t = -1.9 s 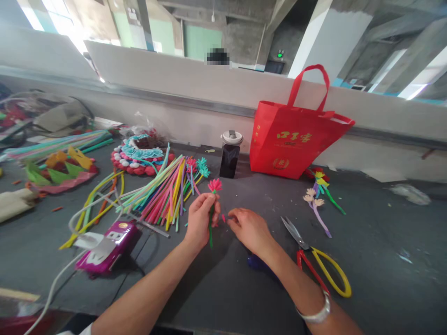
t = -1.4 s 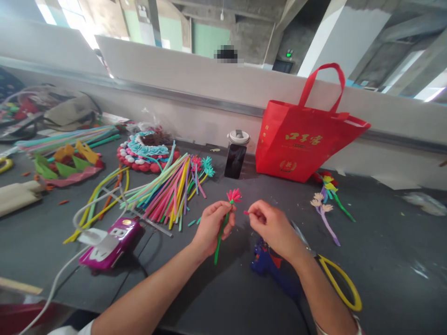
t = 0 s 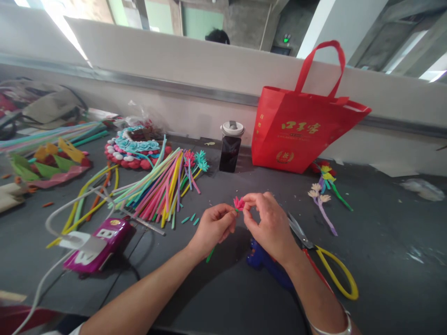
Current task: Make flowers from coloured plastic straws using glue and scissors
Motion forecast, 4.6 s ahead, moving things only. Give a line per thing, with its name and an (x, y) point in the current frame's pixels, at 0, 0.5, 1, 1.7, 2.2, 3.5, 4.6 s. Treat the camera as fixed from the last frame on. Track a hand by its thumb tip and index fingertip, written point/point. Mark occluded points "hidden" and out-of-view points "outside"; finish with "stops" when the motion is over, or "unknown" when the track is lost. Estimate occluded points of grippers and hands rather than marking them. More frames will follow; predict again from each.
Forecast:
pink straw flower with green stem: (226, 224) (226, 224) (226, 223) (221, 217) (225, 222) (207, 206) (226, 221)
left hand: (239, 212)/(238, 217) (240, 213)/(239, 219) (241, 213)/(239, 219) (229, 201)/(233, 206) (235, 205)/(233, 215) (212, 190)/(214, 194) (237, 209)/(236, 214)
right hand: (249, 207)/(243, 203) (250, 208)/(244, 203) (249, 207)/(244, 202) (248, 204)/(244, 204) (234, 206)/(233, 207) (216, 223)/(215, 223) (238, 216)/(237, 207)

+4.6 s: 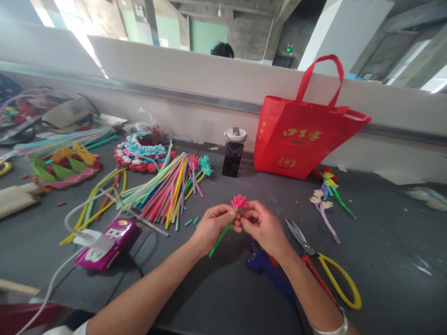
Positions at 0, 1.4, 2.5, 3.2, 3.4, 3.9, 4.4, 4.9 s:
pink straw flower with green stem: (228, 223) (229, 224) (229, 225) (232, 224) (230, 224) (230, 223) (231, 236) (212, 301)
left hand: (239, 212)/(239, 217) (238, 210)/(237, 218) (240, 216)/(238, 222) (236, 210)/(238, 217) (236, 209)/(237, 216) (235, 209)/(235, 217) (243, 216)/(240, 225) (223, 234)/(224, 239)
right hand: (240, 219)/(240, 211) (249, 211)/(247, 215) (248, 211)/(249, 216) (260, 205)/(259, 205) (255, 208)/(253, 210) (243, 213)/(243, 212) (241, 213)/(239, 216) (290, 289)/(291, 319)

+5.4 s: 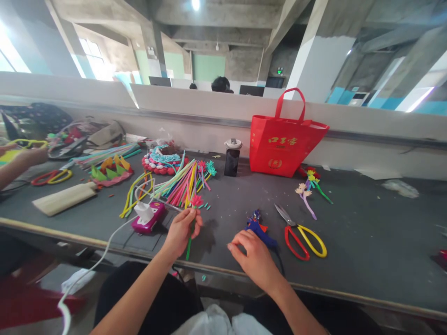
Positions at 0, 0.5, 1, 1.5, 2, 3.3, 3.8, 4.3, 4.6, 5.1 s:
pink straw flower with green stem: (192, 225) (213, 234) (219, 234) (206, 232) stops
scissors with red and yellow handles: (296, 228) (296, 228) (295, 227) (305, 235) (317, 272) (312, 247) (287, 246) (294, 247) (288, 245) (237, 241)
left hand: (199, 210)/(200, 214) (220, 221)/(220, 226) (224, 228)/(225, 230) (208, 219)/(207, 221) (189, 204)/(188, 206) (201, 197)/(199, 200) (187, 197)/(186, 201) (187, 204)/(185, 207) (184, 206)/(184, 209) (188, 202)/(185, 208)
right hand: (232, 245)/(233, 252) (293, 241)/(291, 239) (297, 239)/(298, 231) (309, 245)/(312, 238) (321, 297)/(304, 265) (306, 255)/(307, 241) (282, 256)/(282, 242) (289, 252)/(289, 241) (283, 252)/(282, 241) (239, 244)/(228, 244)

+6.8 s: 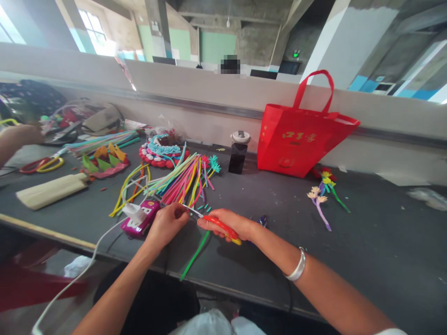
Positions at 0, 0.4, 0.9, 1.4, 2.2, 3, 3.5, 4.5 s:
scissors with red and yellow handles: (208, 220) (210, 220) (209, 221) (210, 217) (260, 275) outside outside (301, 331)
short pink straw piece: hidden hidden hidden (188, 211) (247, 268) (248, 322) (253, 334) outside
left hand: (186, 214)/(186, 213) (191, 214)/(191, 214) (191, 214)/(191, 216) (191, 212)/(189, 213) (253, 263)/(249, 261) outside/(248, 333) outside outside/(264, 332)
right hand: (195, 226)/(211, 229) (198, 223)/(212, 231) (195, 227)/(212, 230) (199, 221)/(212, 230) (246, 292)/(262, 259) outside/(263, 316) outside/(265, 322) outside/(282, 298)

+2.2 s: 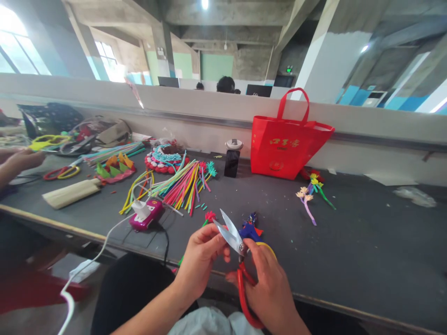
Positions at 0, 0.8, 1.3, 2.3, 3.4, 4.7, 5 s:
scissors with red and yellow handles: (243, 254) (242, 299) (243, 304) (268, 286) (261, 285) (246, 301) (246, 301)
short pink straw piece: (227, 239) (224, 272) (227, 280) (247, 302) (241, 290) (236, 289) (236, 288)
left hand: (231, 234)/(230, 236) (228, 283)/(225, 282) (231, 290)/(228, 289) (249, 309)/(240, 289) (245, 298)/(239, 305) (241, 289)/(238, 292) (240, 290)/(238, 292)
right hand: (232, 268)/(244, 241) (232, 317)/(243, 283) (233, 320)/(243, 286) (253, 297)/(256, 266) (247, 292)/(254, 267) (240, 307)/(245, 286) (238, 309)/(245, 287)

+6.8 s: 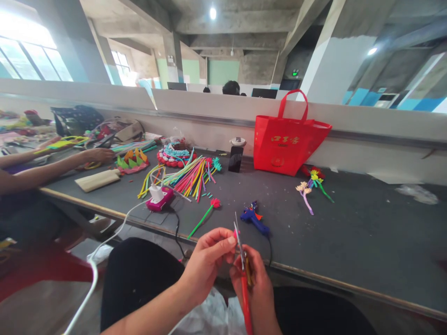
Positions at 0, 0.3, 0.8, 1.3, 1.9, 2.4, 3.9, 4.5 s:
pink straw flower with green stem: (205, 216) (205, 216) (205, 216) (205, 216) (205, 216) (205, 216) (212, 210) (221, 219)
scissors with red and yellow handles: (244, 262) (242, 264) (242, 264) (242, 264) (276, 247) (307, 234) (300, 230) (300, 230)
blue hot glue gun: (252, 218) (252, 218) (252, 218) (252, 218) (252, 218) (252, 218) (249, 220) (256, 247)
short pink straw piece: (235, 235) (236, 235) (237, 239) (236, 240) (228, 233) (204, 206) hidden hidden
left hand: (236, 239)/(234, 243) (237, 242)/(235, 246) (238, 243)/(236, 247) (239, 245)/(237, 248) (228, 237)/(225, 243) (203, 209)/(202, 210) (216, 206)/(216, 211) (226, 215)/(229, 222)
right hand: (235, 266)/(240, 249) (236, 266)/(241, 249) (237, 267)/(239, 253) (235, 267)/(236, 252) (267, 246)/(276, 237) (303, 235)/(310, 234) (246, 228)/(240, 226) (249, 263)/(251, 244)

